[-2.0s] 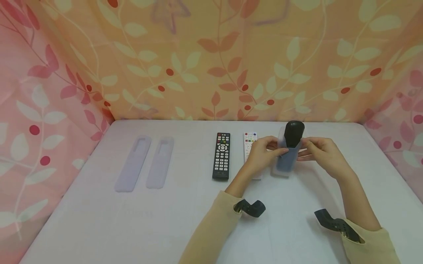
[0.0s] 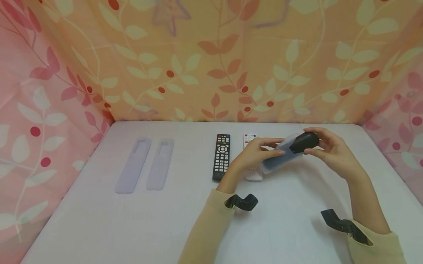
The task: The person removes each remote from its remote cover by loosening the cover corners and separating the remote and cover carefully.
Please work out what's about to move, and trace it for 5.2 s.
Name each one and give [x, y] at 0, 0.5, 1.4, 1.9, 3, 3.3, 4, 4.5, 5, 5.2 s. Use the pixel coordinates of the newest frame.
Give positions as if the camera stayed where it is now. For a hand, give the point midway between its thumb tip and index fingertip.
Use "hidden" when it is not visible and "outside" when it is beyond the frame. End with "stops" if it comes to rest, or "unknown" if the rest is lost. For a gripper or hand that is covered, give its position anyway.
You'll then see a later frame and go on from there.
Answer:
rounded black remote control: [291, 151] [294, 146] [294, 144] [296, 142] [300, 142] [301, 141] [303, 141] [304, 140] stops
translucent silicone remote cover: [282, 153] [282, 149] [282, 147] stops
left hand: [284, 147] [277, 146] [275, 144] [274, 143] [273, 142] stops
right hand: [304, 141] [309, 139] [311, 138] [313, 137] [317, 136] [318, 136] [321, 135] [324, 134] stops

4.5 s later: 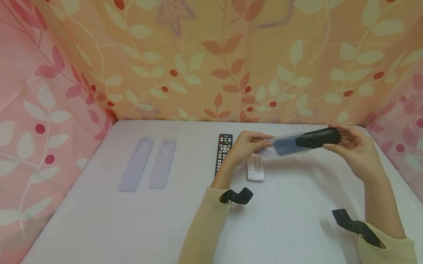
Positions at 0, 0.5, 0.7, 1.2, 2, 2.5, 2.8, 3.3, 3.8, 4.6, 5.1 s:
rounded black remote control: [307, 141] [310, 140] [311, 140] [313, 139] [317, 138] [320, 138] [322, 137] [324, 137] [325, 138] [316, 144] [315, 144]
translucent silicone remote cover: [284, 144] [284, 145] [285, 145] [283, 145] [282, 145] [281, 144] [281, 144] [280, 144] [279, 145] [272, 160] [272, 161]
left hand: [272, 142] [272, 142] [272, 142] [271, 141] [269, 141] [268, 140] [267, 140] [266, 140] [266, 140] [277, 150] [277, 150]
right hand: [328, 135] [330, 135] [330, 135] [334, 134] [338, 133] [341, 132] [343, 131] [346, 131] [346, 132] [335, 137] [335, 137]

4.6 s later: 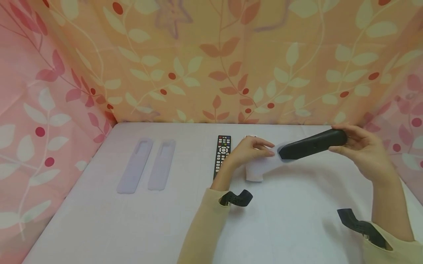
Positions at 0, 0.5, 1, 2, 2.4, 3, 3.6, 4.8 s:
rounded black remote control: [313, 144] [311, 144] [314, 143] [322, 140] [322, 138] [321, 139] [314, 137] [301, 147]
translucent silicone remote cover: [270, 161] [270, 161] [269, 160] [261, 154] [260, 154] [253, 151] [242, 151] [216, 153]
left hand: [274, 151] [275, 151] [273, 150] [264, 144] [262, 143] [254, 141] [243, 141] [215, 144]
right hand: [331, 137] [331, 137] [334, 136] [346, 131] [345, 130] [342, 130] [329, 134] [309, 142]

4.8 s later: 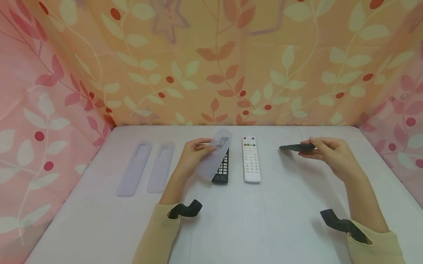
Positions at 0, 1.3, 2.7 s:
rounded black remote control: [297, 147] [285, 156] [278, 161]
translucent silicone remote cover: [215, 155] [198, 159] [195, 162]
left hand: [213, 146] [195, 151] [188, 157]
right hand: [306, 142] [288, 156] [282, 166]

